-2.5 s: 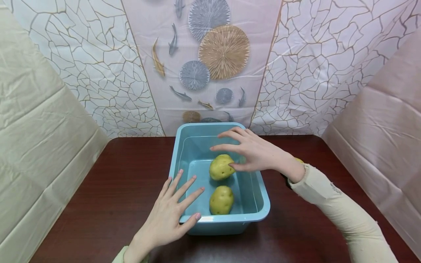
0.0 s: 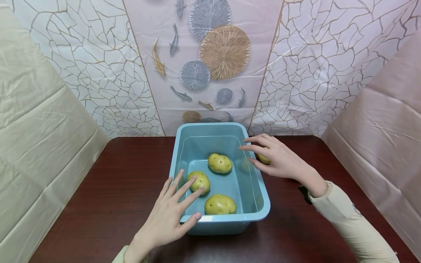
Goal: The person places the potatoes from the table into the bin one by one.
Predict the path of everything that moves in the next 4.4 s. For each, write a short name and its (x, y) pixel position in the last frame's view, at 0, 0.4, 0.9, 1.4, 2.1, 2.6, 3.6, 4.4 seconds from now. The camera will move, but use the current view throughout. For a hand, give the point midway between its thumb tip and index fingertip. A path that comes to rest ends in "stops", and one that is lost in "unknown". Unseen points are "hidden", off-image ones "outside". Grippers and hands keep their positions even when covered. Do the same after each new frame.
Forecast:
right hand: (249, 155) (255, 155) (259, 153) (263, 151) (267, 146) stops

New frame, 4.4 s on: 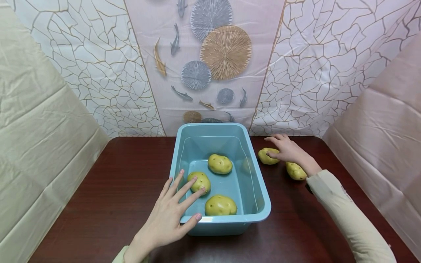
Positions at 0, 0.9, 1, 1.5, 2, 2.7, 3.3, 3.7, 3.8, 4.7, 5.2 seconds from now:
right hand: (270, 146) (269, 150) (269, 150) (270, 152) (270, 154) (267, 156) stops

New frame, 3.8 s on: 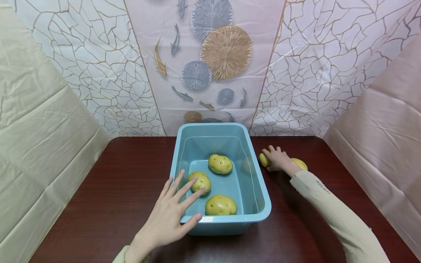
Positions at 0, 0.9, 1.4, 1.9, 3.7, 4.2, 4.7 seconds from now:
yellow potato: (268, 158) (269, 158) (269, 158) (268, 157) (278, 152) (281, 150) (283, 150)
right hand: (268, 158) (268, 159) (268, 159) (268, 157) (275, 153) (278, 151) (282, 152)

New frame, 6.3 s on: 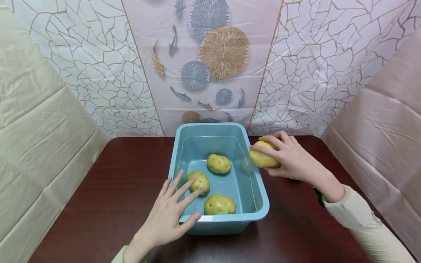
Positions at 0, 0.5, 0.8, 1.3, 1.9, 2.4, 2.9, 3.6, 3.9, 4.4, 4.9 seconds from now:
yellow potato: (265, 154) (254, 157) (249, 158) (242, 157) (237, 154) (218, 173) stops
right hand: (262, 158) (252, 163) (248, 164) (242, 162) (237, 160) (237, 153) (240, 153) (244, 157) (245, 157) (249, 159) (259, 160)

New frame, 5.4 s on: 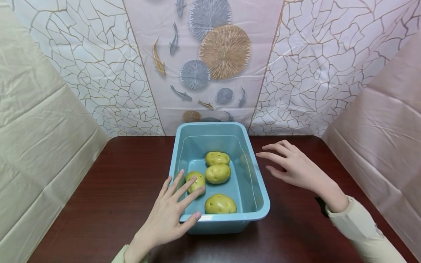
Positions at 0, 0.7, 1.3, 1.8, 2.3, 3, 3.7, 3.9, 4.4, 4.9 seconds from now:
right hand: (266, 160) (276, 160) (283, 162) (288, 161) (290, 160) (291, 160) (291, 163) stops

